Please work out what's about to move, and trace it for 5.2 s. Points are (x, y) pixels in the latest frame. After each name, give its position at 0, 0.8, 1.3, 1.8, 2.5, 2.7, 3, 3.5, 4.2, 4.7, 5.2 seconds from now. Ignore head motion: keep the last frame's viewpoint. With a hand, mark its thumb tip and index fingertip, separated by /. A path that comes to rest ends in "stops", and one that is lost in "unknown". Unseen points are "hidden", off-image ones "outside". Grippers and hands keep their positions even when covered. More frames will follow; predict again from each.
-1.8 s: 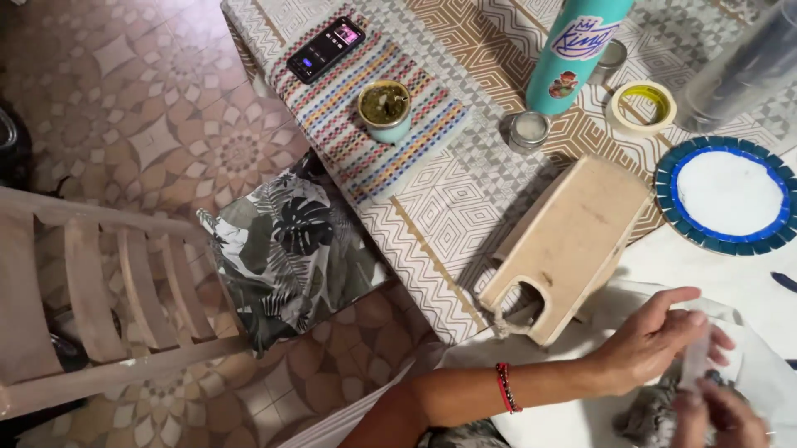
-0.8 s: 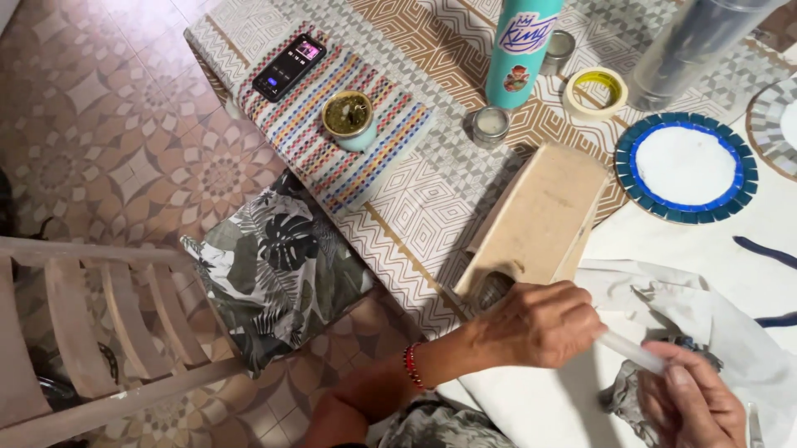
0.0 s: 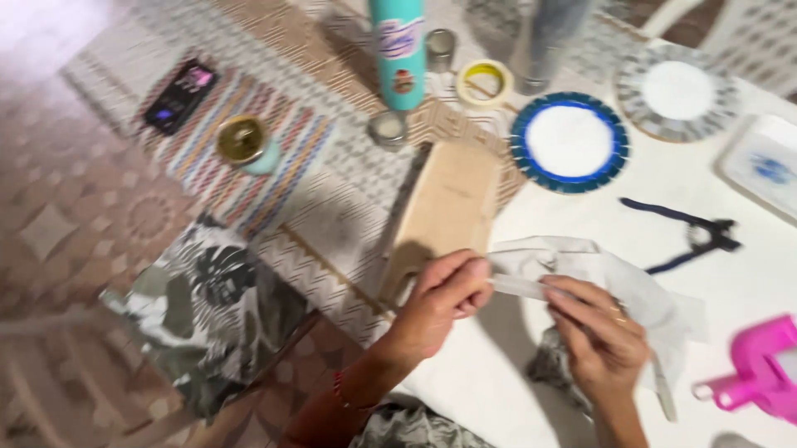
translucent plastic stick: (519, 287) (519, 278) (528, 282) (538, 279) (540, 280) (538, 280) (535, 280) (586, 294) hidden hidden hidden
beige fabric tool bag: (446, 218) (446, 218) (446, 218) (446, 218) (446, 218) (446, 218) (446, 218) (443, 226) (454, 205) (410, 214) (430, 223)
crumpled grey rag: (555, 361) (555, 361) (555, 361) (555, 361) (555, 361) (555, 361) (555, 361) (555, 361) (555, 361) (587, 344) outside
white cloth: (604, 284) (604, 284) (604, 284) (604, 284) (604, 284) (604, 284) (604, 284) (604, 284) (604, 284) (604, 284) (638, 306)
left hand: (486, 266)/(477, 292) (499, 277)/(465, 264) (491, 253)/(500, 255) (499, 253)/(508, 251) (498, 258)/(512, 255) (520, 275)/(515, 250) (503, 264)/(504, 250) (426, 326)/(442, 278) (436, 226)/(445, 211) (342, 275)/(363, 244) (586, 317)/(631, 283)
right hand: (551, 308)/(548, 293) (549, 302)/(534, 276) (565, 305)/(540, 279) (562, 312)/(561, 282) (559, 305)/(557, 276) (557, 308)/(554, 277) (550, 308)/(556, 281) (556, 329)/(583, 319) (453, 298)/(439, 268) (575, 380)/(598, 358) outside

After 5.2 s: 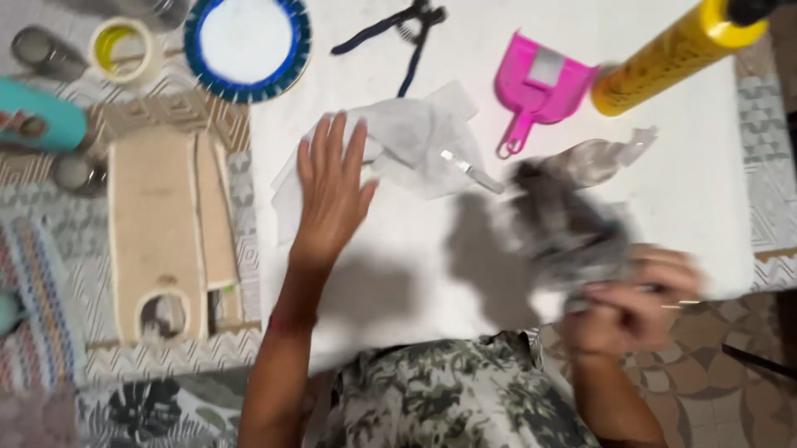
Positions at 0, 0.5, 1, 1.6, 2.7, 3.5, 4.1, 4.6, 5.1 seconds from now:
crumpled grey rag: (570, 230) (538, 221) (557, 231) stops
white cloth: (392, 143) (300, 117) (383, 229) (443, 80) (484, 85) stops
blue-handled tile nippers: (407, 30) (407, 30) (407, 30) (403, 32) (354, 147) (359, 174) (406, 164) (492, 145) (485, 142)
clear spray bottle: (593, 162) (593, 162) (593, 162) (593, 162) (593, 162) (593, 162) (593, 162) (579, 171) (549, 176)
left hand: (372, 186)/(362, 133) (190, 123)/(199, 115) (333, 215)/(316, 172) (380, 65)/(373, 29) (325, 170)/(313, 144) (350, 216)/(348, 185) (393, 173)/(409, 167) (480, 132)/(482, 150) (424, 191)/(416, 175)
right hand: (596, 283)/(583, 293) (544, 246)/(540, 233) (444, 274)/(419, 184) (462, 101)/(447, 74) (395, 164)/(380, 144) (387, 183)/(371, 173) (420, 235)/(401, 230) (585, 151)/(645, 105) (527, 141)/(530, 140)

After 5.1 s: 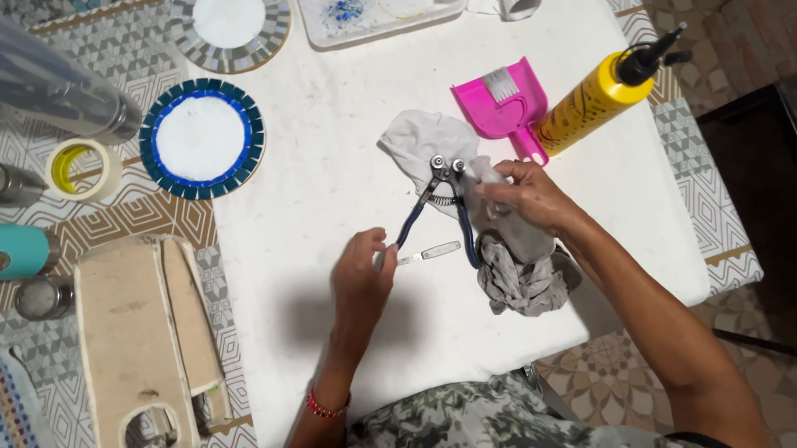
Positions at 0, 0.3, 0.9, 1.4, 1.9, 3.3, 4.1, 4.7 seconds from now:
crumpled grey rag: (523, 279) (523, 279) (523, 279) (521, 257) (438, 182) (455, 172) (460, 185) (486, 169)
blue-handled tile nippers: (442, 197) (442, 197) (445, 194) (447, 201) (444, 213) (440, 206) (439, 211) (445, 209)
clear spray bottle: (508, 214) (504, 215) (589, 192) stops
left hand: (392, 249)/(382, 235) (379, 256)/(373, 248) (427, 211)/(418, 197) (427, 206)/(429, 204) (421, 208)/(422, 204) (425, 211)/(426, 202) stops
right hand: (479, 190)/(482, 188) (470, 190)/(469, 185) (595, 182)/(642, 149) (505, 268)/(507, 254) (431, 189)/(437, 159) (443, 183)/(449, 169) (436, 194)/(433, 161) (482, 133)/(470, 143)

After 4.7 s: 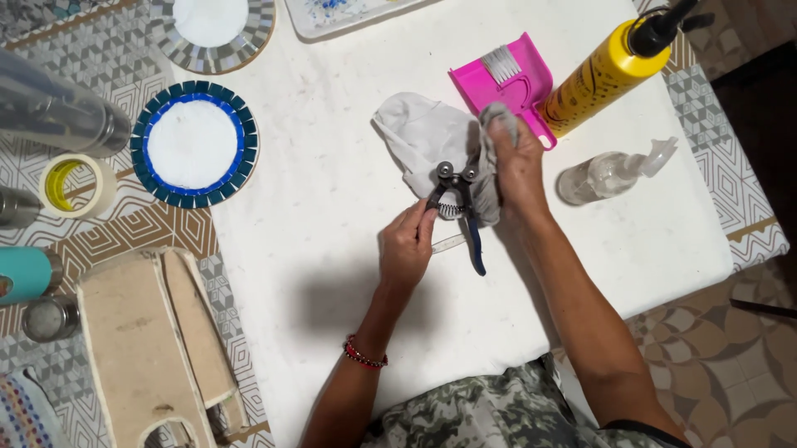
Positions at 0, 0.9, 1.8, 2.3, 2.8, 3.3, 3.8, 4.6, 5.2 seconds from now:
crumpled grey rag: (493, 162) (510, 176) (479, 212) (491, 218) (483, 230) (493, 226) (471, 239) (453, 246) (480, 239)
blue-handled tile nippers: (452, 205) (437, 206) (441, 207) (440, 206) (440, 207) (424, 198) (428, 200) (414, 193) (400, 186)
left hand: (436, 212)/(433, 197) (420, 220)/(413, 210) (434, 236)/(431, 221) (434, 241)/(435, 228) (435, 238)/(438, 231) (422, 235)/(428, 220) (422, 235)/(430, 223) (408, 220)/(411, 213) (402, 214)/(399, 206)
right hand: (486, 124)/(474, 134) (547, 118)/(514, 140) (474, 176)/(475, 174) (521, 166)/(481, 168) (502, 183)/(488, 178) (531, 178)/(490, 174) (483, 215)/(482, 210) (468, 207)/(468, 200) (509, 191)/(506, 197)

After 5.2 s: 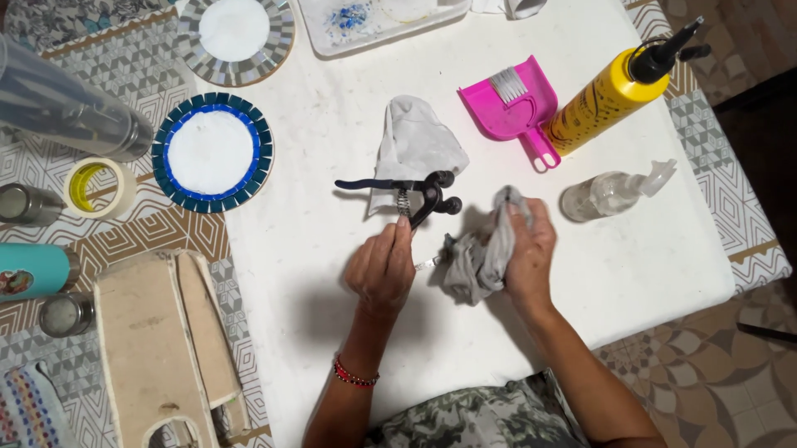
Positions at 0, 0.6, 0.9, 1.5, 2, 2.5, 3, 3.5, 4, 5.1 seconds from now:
crumpled grey rag: (483, 253) (469, 263) (465, 271) (540, 259) stops
metal tweezers: (426, 264) (426, 264) (426, 264) (422, 265) (430, 193) (425, 186) (418, 190) (413, 189) (411, 196) (414, 185)
blue-handled tile nippers: (407, 199) (405, 208) (401, 212) (386, 174) stops
left hand: (407, 226)/(405, 218) (405, 235)/(403, 227) (401, 237)/(403, 233) (385, 201)/(385, 194) (389, 202)/(388, 190) (387, 199)/(388, 187) (387, 199)/(387, 189) stops
right hand: (512, 207)/(509, 212) (465, 231)/(463, 208) (463, 244)/(476, 228) (446, 269)/(435, 262) (435, 200)/(432, 192) (434, 199)/(431, 193) (434, 205)/(431, 200) (434, 202)/(432, 199) (431, 208)/(430, 203) (434, 202)/(432, 197)

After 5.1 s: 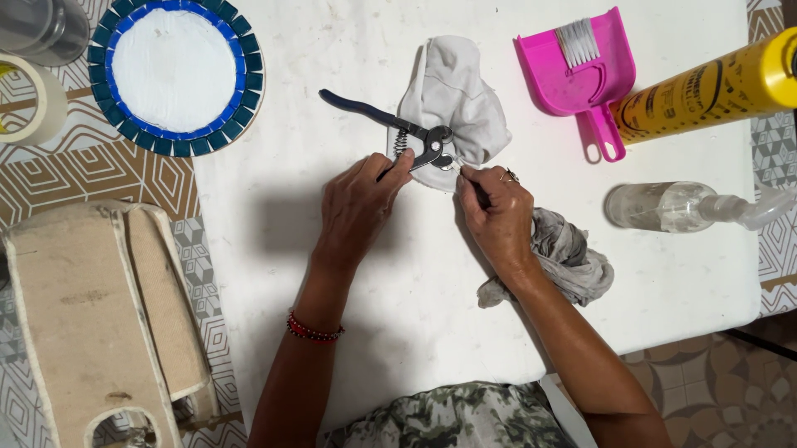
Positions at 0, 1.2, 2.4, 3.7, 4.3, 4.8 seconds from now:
metal tweezers: (467, 174) (439, 199) (437, 207) (438, 199) (432, 210) (422, 209)
blue-handled tile nippers: (405, 138) (386, 148) stops
left hand: (405, 175)/(409, 164) (368, 168)/(382, 167) stops
right hand: (462, 180)/(460, 173) (439, 201)/(431, 193) (429, 206)/(426, 199) (429, 199)/(426, 195) (424, 213)/(422, 207) (415, 207)/(413, 203)

